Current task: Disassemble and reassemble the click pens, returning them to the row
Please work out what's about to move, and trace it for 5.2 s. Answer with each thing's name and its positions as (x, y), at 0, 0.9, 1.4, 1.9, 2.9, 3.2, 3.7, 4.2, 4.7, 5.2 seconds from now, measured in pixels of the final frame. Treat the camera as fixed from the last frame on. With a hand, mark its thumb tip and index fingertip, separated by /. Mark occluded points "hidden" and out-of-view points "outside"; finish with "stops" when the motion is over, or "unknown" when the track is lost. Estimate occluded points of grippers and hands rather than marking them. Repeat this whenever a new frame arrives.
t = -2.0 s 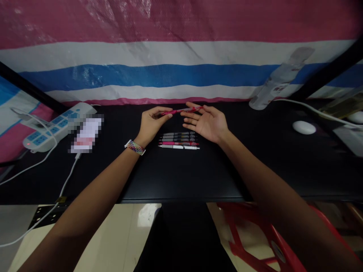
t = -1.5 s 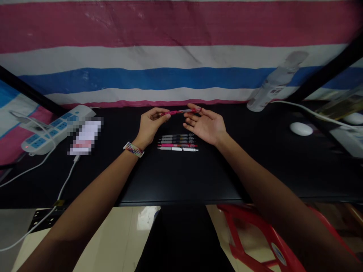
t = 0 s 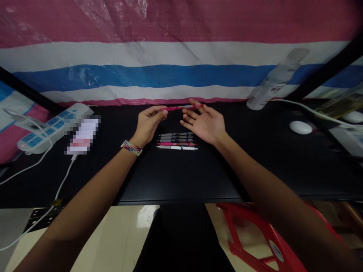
pink click pen: (180, 107) (181, 107) (181, 108) (180, 109) (179, 110) (179, 110) (177, 121) (177, 128) (176, 133) (177, 135)
left hand: (169, 112)/(166, 109) (169, 112)/(166, 110) (169, 113)/(166, 110) (168, 113)/(166, 110) (169, 114)/(166, 110) (168, 113)/(164, 110) (167, 118)/(164, 114) (170, 125)/(171, 125) (168, 131)/(170, 131) (168, 129)/(171, 131)
right hand: (201, 102)/(192, 99) (200, 102)/(192, 101) (199, 103)/(192, 103) (198, 104)/(191, 105) (199, 107)/(191, 105) (199, 103)/(187, 105) (186, 114)/(188, 117) (186, 124)/(181, 127) (187, 130)/(182, 133) (186, 131)/(182, 133)

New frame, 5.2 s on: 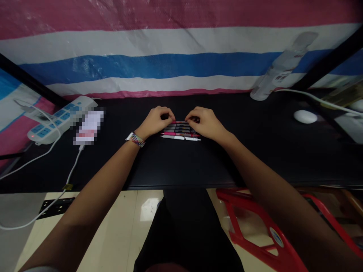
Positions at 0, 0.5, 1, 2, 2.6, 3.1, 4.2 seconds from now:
white click pen: (181, 138) (181, 138) (172, 137) (178, 143) (179, 130) (185, 113) (181, 106)
left hand: (171, 120)/(174, 122) (172, 116)/(174, 121) (172, 110)/(174, 118) (169, 95)/(174, 106) (169, 91)/(174, 107) (179, 109)/(180, 110) (175, 99)/(174, 112)
right hand: (189, 122)/(185, 124) (172, 145)/(174, 151) (174, 139)/(173, 144) (171, 147)/(169, 143) (174, 130)/(169, 129) (180, 112)/(180, 113) (186, 106)/(187, 103)

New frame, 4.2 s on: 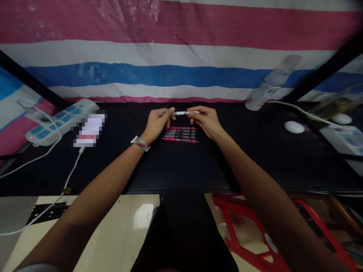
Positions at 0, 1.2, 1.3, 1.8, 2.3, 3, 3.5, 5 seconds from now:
white click pen: (181, 113) (184, 109) (185, 109) (186, 107) (188, 106) (185, 110) (184, 112) (188, 110)
left hand: (176, 106)/(174, 118) (177, 109)/(173, 107) (175, 106)/(173, 113) (171, 107)/(168, 108) (167, 105)/(165, 110) (171, 114)/(171, 110) (175, 115)/(178, 114) (166, 114)/(167, 112)
right hand: (187, 113)/(188, 110) (191, 108)/(194, 107) (191, 107)/(194, 106) (196, 106)/(198, 105) (199, 106)/(200, 104) (195, 108)/(197, 106) (192, 110)/(193, 108) (199, 109)/(200, 107)

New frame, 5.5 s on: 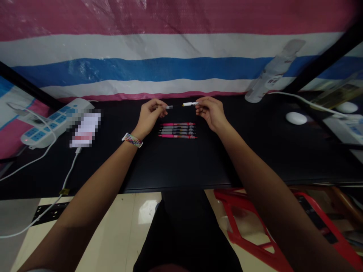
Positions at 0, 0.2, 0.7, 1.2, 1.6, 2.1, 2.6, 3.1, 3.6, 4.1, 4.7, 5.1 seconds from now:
left hand: (165, 107)/(166, 108) (170, 108)/(170, 109) (171, 101)/(167, 115) (170, 103)/(167, 102) (167, 102)/(166, 101) (170, 107)/(170, 107) (169, 104)/(169, 102) stops
right hand: (197, 102)/(197, 101) (190, 105)/(191, 104) (186, 108)/(188, 105) (185, 106)/(188, 105) (187, 106)/(189, 104) (185, 106)/(188, 104) (199, 96)/(188, 95) (199, 95)/(191, 91) (199, 96)/(191, 91) (200, 96)/(192, 90) (200, 95)/(192, 90) (201, 92)/(191, 89)

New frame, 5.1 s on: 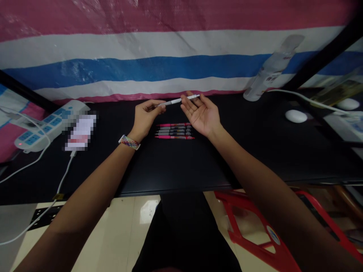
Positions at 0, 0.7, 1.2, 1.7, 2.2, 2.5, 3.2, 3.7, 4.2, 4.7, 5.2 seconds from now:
white click pen: (178, 100) (177, 102) (178, 102) (175, 107) (174, 120) stops
left hand: (168, 104)/(166, 104) (168, 105)/(166, 104) (169, 105)/(167, 105) (164, 111)/(163, 107) (167, 119)/(169, 119) (165, 120)/(169, 122) (166, 109)/(169, 115) (166, 110)/(169, 115) (162, 111)/(167, 113) (159, 108)/(164, 111) (158, 105)/(163, 109)
right hand: (197, 92)/(188, 89) (196, 95)/(188, 90) (197, 95)/(189, 90) (181, 101)/(182, 104) (184, 120)/(181, 121) (186, 120)/(181, 122) (185, 114)/(180, 111) (184, 116)/(179, 114) (173, 130)/(174, 136) (170, 137)/(172, 142) (170, 142)/(171, 144)

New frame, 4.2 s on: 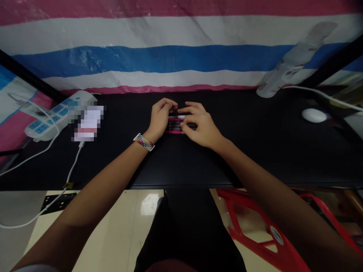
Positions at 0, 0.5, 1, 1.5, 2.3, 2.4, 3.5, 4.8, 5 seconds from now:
pink click pen: (180, 132) (180, 134) (182, 136) (188, 110) (184, 101) (184, 102) (185, 100) (186, 94) (185, 94)
left hand: (170, 105)/(175, 106) (167, 101)/(173, 104) (166, 98)/(171, 102) (188, 104)/(183, 110) (174, 94)/(169, 108) (170, 90)/(167, 110) (174, 93)/(168, 101) (168, 94)/(165, 97) (167, 91)/(164, 99)
right hand: (182, 124)/(183, 131) (178, 131)/(180, 137) (178, 136)/(179, 139) (187, 113)/(186, 114) (193, 98)/(196, 98) (192, 98)/(195, 98) (197, 98)/(199, 95) (206, 98)/(206, 92) (206, 97)/(206, 92)

